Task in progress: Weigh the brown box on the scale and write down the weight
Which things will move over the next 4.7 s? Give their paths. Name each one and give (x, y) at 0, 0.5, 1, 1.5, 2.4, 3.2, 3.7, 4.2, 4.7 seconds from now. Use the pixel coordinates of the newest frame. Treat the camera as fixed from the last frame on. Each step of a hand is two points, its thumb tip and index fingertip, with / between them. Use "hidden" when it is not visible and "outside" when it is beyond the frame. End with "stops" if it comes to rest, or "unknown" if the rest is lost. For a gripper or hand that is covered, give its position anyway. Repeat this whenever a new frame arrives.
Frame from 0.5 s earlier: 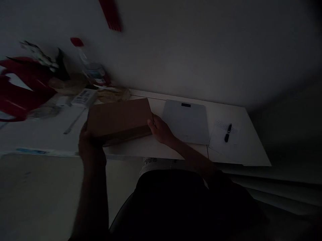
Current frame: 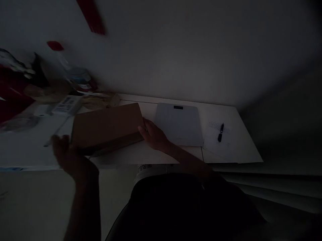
black pen: (221, 133) (221, 133) (221, 133) (223, 133) (240, 128) (249, 133) (248, 133) (248, 133) (242, 135)
right hand: (139, 126)/(139, 119) (187, 122)/(183, 121) (225, 128)/(221, 125) (226, 130)/(222, 127) (236, 121)/(236, 124) (233, 128)/(234, 133) (233, 128)/(234, 133) (233, 129)/(234, 133) (234, 127)/(234, 128)

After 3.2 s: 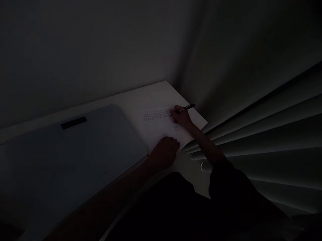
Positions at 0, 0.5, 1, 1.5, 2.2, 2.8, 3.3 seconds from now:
black pen: (185, 108) (184, 109) (184, 108) (180, 115) (169, 123) (169, 124) hidden
left hand: (173, 151)/(178, 145) (173, 150)/(178, 145) (172, 150)/(178, 145) (173, 150)/(178, 145) (175, 151)/(177, 148) (177, 153)/(181, 145) outside/(61, 227)
right hand: (170, 110)/(175, 114) (171, 110)/(174, 115) (172, 110)/(175, 114) (170, 110)/(172, 109) (170, 115)/(163, 113) (170, 116)/(162, 111) (160, 120)/(148, 116)

